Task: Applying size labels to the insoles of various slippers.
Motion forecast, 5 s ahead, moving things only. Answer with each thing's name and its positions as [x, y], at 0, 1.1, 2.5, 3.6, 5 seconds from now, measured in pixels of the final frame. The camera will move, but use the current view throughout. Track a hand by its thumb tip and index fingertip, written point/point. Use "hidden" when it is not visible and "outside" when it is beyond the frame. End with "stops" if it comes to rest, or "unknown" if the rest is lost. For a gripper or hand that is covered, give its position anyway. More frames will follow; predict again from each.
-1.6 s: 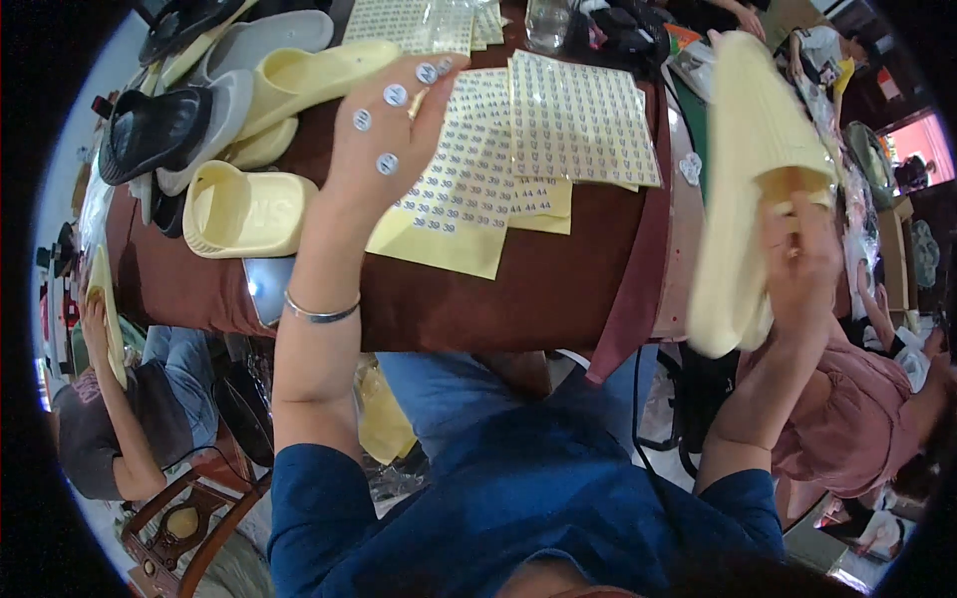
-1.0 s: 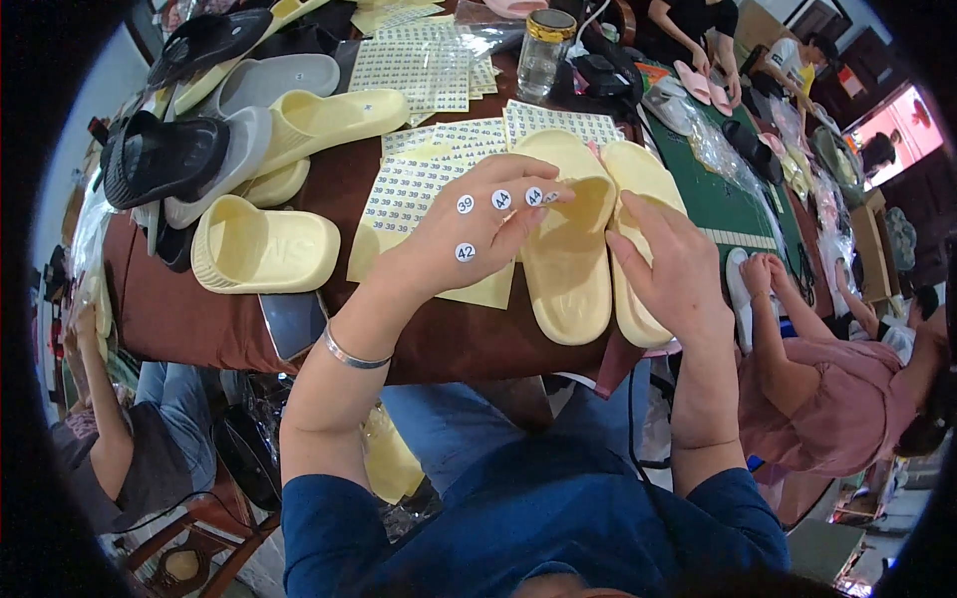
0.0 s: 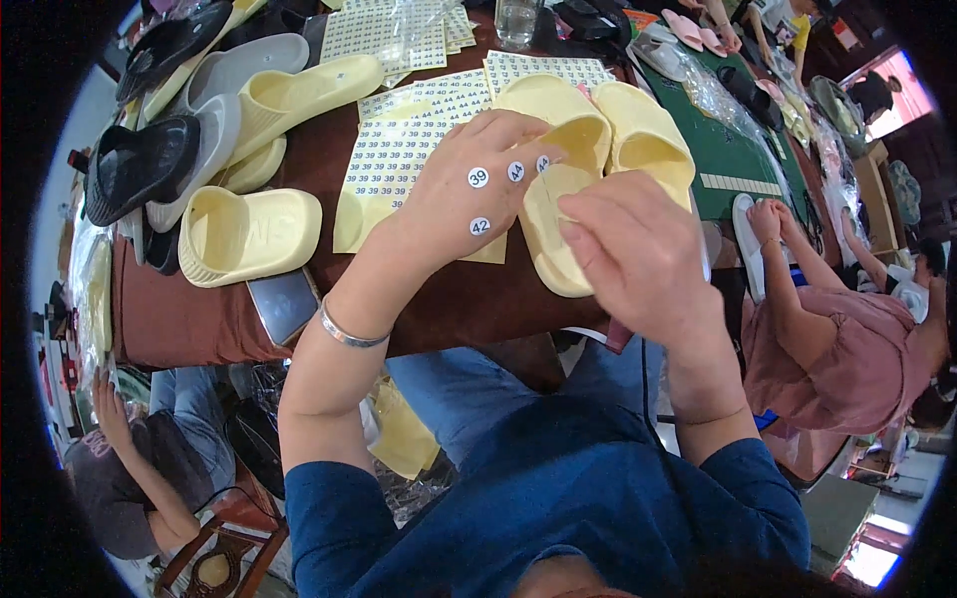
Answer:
round white size 39 sticker: [477, 178] [492, 205] [505, 212] [655, 207] [665, 241]
round white size 42 sticker: [480, 226] [492, 247] [500, 250] [474, 238] [456, 230]
left hand: [526, 172]/[557, 153] [515, 188]/[554, 152] [528, 204]/[559, 152] [531, 186]/[558, 158] [521, 180]/[541, 152]
right hand: [571, 226]/[569, 205] [536, 210]/[528, 189] [530, 226]/[517, 204] [669, 226]/[673, 217] [673, 243]/[676, 239]

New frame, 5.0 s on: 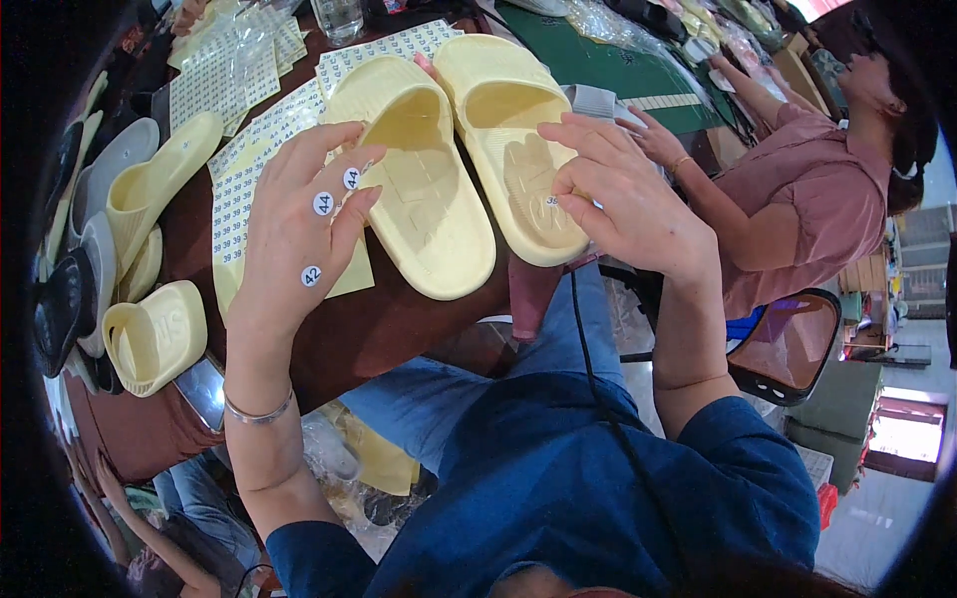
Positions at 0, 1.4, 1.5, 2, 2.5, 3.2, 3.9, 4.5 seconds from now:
pair of pale yellow slippers: [461, 164] [451, 158] [449, 140] [178, 132] hidden [76, 190] [88, 184] [88, 184]
round white size 39 sticker: [552, 200] hidden hidden hidden hidden [154, 131] stops
round white size 42 sticker: [311, 275] [371, 237] [371, 222] hidden hidden hidden [278, 239] [259, 255]
left hand: [362, 192]/[373, 154] [381, 175]/[396, 151] [370, 163]/[381, 138] [363, 135]/[345, 105] [368, 178]/[364, 137] [352, 185]/[337, 152] [328, 195]/[322, 159] [307, 200]/[309, 162]
right hand: [565, 198]/[568, 192] [481, 160]/[463, 123] [483, 146]/[473, 112] [248, 116]/[194, 86] unknown

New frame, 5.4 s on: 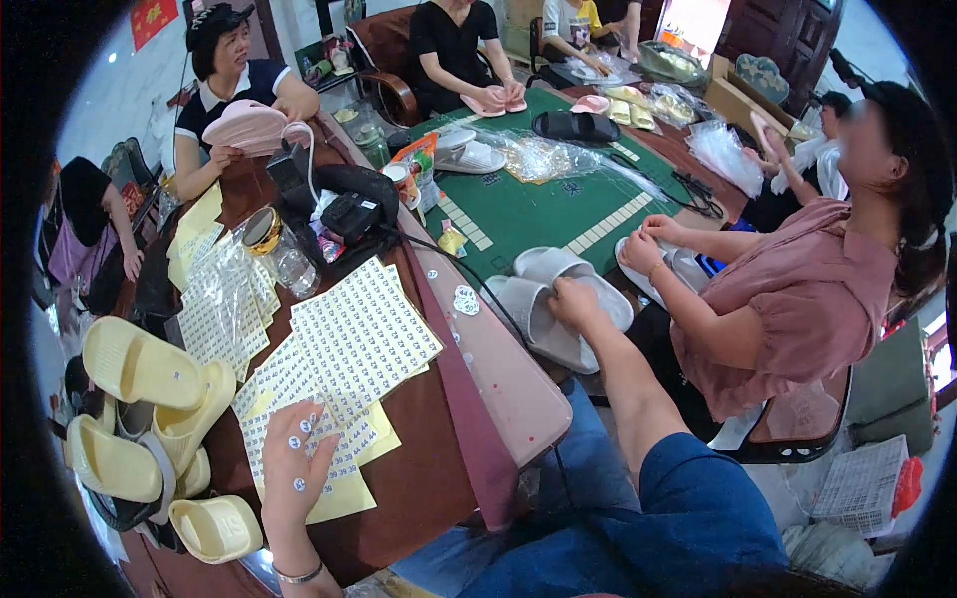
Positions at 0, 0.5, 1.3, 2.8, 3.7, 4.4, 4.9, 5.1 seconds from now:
pair of light gray slippers: [556, 306] [541, 245] [412, 399] [426, 422] [422, 425] [417, 439] stops
round white size 42 sticker: [299, 484] [305, 473] [275, 462] [319, 482] [337, 482] [355, 491] [344, 509] [345, 512]
left hand: [331, 442]/[318, 413] [336, 430]/[320, 402] [285, 399]/[275, 360] [333, 424]/[320, 391] [372, 449]/[374, 407] [339, 433]/[329, 403] stops
right hand: [553, 297]/[561, 292] [562, 256]/[587, 255] [419, 424]/[438, 411] [504, 364]/[506, 341] [433, 419]/[424, 402] [357, 511]/[348, 503] [359, 515]/[354, 509] [362, 518]/[356, 516]

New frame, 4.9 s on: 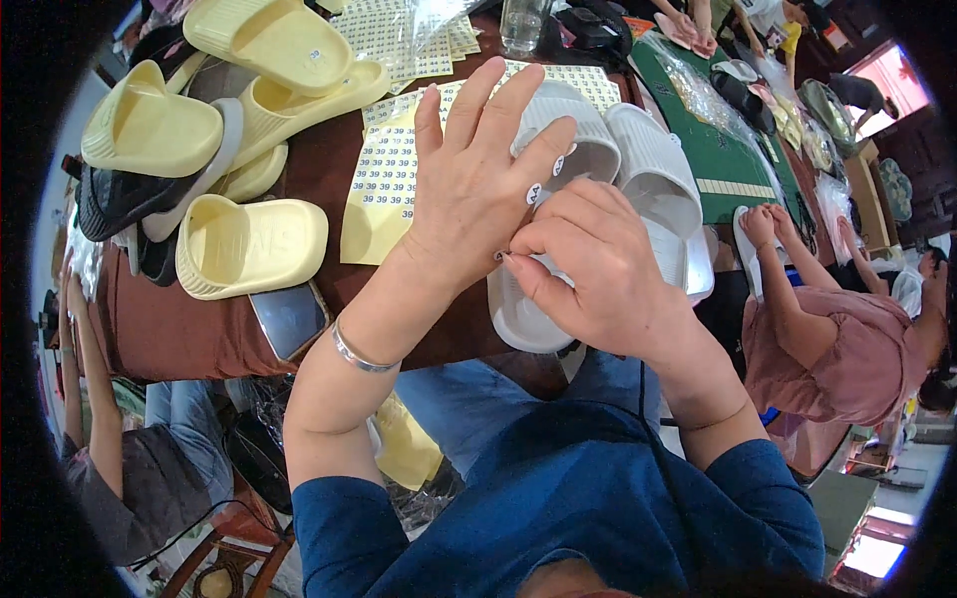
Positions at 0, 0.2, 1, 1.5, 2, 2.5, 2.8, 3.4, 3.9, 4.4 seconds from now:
pair of light gray slippers: [606, 194] [606, 194] [606, 194] [606, 194] [606, 194] [606, 194] [606, 194] [631, 222] [613, 212] [610, 214]
pair of light gray slippers: hidden hidden [758, 248] [758, 248] [758, 248] [758, 248] [758, 248] [726, 218] [683, 213] [691, 192]
round white size 42 sticker: [498, 256] [500, 258] [665, 304] [640, 306] [644, 297] [644, 295] [645, 296] [630, 296] [625, 304] [638, 297]
left hand: [535, 168]/[568, 132] [529, 168]/[566, 133] [524, 167]/[545, 133] [519, 172]/[537, 136] [519, 168]/[540, 133] [517, 168]/[539, 133] [524, 173]/[550, 135] [580, 215]/[611, 149] [588, 209]/[605, 148] [609, 207]/[616, 152]
right hand: [519, 269]/[528, 255] [522, 273]/[529, 263] [673, 315]/[678, 311] [656, 319]/[661, 314] [660, 306]/[664, 304] [661, 301]/[668, 290] [672, 297]/[679, 279] [687, 245]/[695, 240] [672, 235]/[674, 226] [686, 209]/[687, 199]

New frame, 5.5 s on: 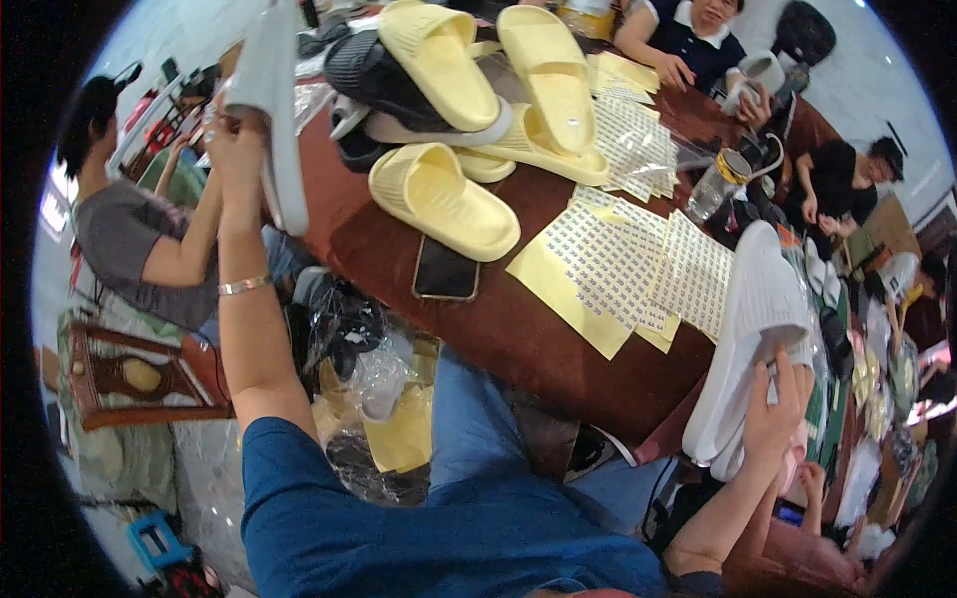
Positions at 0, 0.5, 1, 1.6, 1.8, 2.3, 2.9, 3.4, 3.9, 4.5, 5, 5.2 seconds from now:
pair of light gray slippers: [274, 112] [311, 136] [298, 135] stops
pair of light gray slippers: [755, 347] [746, 350] [690, 319] [681, 336] stops
yellow sheet of size 39 stickers: [588, 275] [588, 275] [588, 275] [588, 275] [588, 275] [568, 266] [588, 247] [634, 227] [706, 236] [706, 235] [710, 246] [707, 255]
left hand: [242, 108]/[225, 94] [284, 128]/[276, 113] [629, 253]/[639, 240] [641, 316]/[657, 317] [623, 257]/[637, 249] [561, 194]/[560, 180] [576, 179]/[579, 170] [557, 150]/[568, 141] [581, 178]/[614, 187] [619, 239]/[621, 193] [638, 265]/[635, 186] [636, 263]/[632, 189]
right hand: [762, 366]/[778, 346] [750, 360]/[769, 344] [662, 383]/[685, 358] [667, 381]/[682, 369] [680, 359]/[694, 346] [587, 356]/[590, 334] [619, 322]/[624, 315] [690, 268]/[735, 226] [738, 257]/[745, 243] [760, 266]/[769, 253] [760, 266]/[767, 252] [748, 263]/[755, 249]

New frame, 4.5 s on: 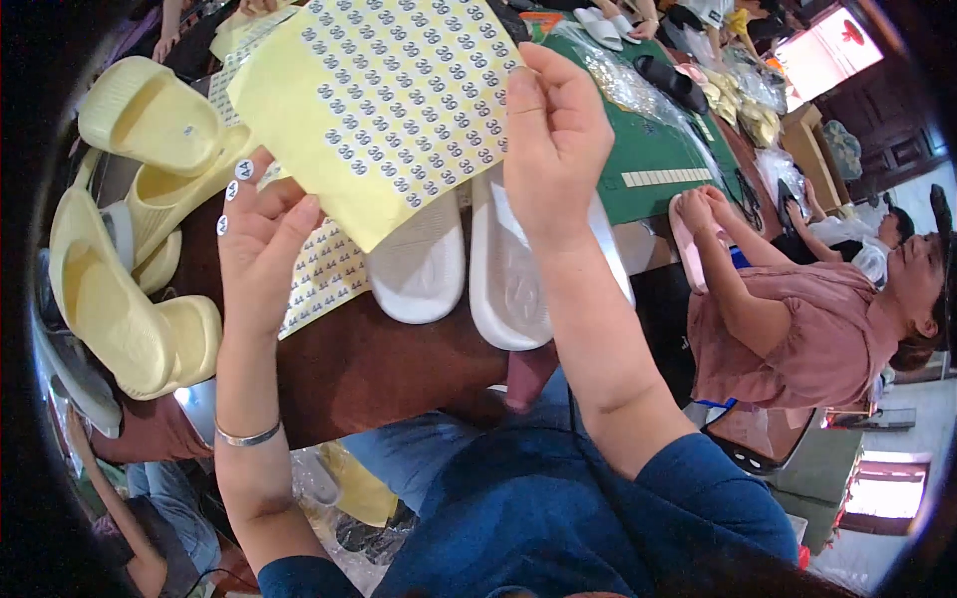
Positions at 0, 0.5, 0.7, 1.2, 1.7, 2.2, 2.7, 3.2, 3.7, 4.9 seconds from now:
yellow sheet of size 39 stickers: [386, 108] [394, 123] [399, 135] [366, 127] [356, 125] [337, 126] [346, 137] [340, 139] [332, 131] [339, 155]
left hand: [309, 198]/[285, 142] [341, 216]/[273, 130] [338, 215]/[277, 134] [338, 218]/[294, 129] [351, 221]/[309, 135] [341, 223]/[334, 150] [347, 229]/[346, 154] [347, 219]/[313, 138] [351, 225]/[326, 154] [333, 223]/[297, 148]
right hand: [514, 78]/[520, 51] [513, 79]/[514, 52] [488, 89]/[488, 62] [464, 99]/[470, 74] [381, 203]/[373, 185] [380, 223]/[374, 203] [381, 227]/[388, 215] [373, 220]/[378, 204] [382, 224]/[376, 206] [561, 288]/[558, 273]

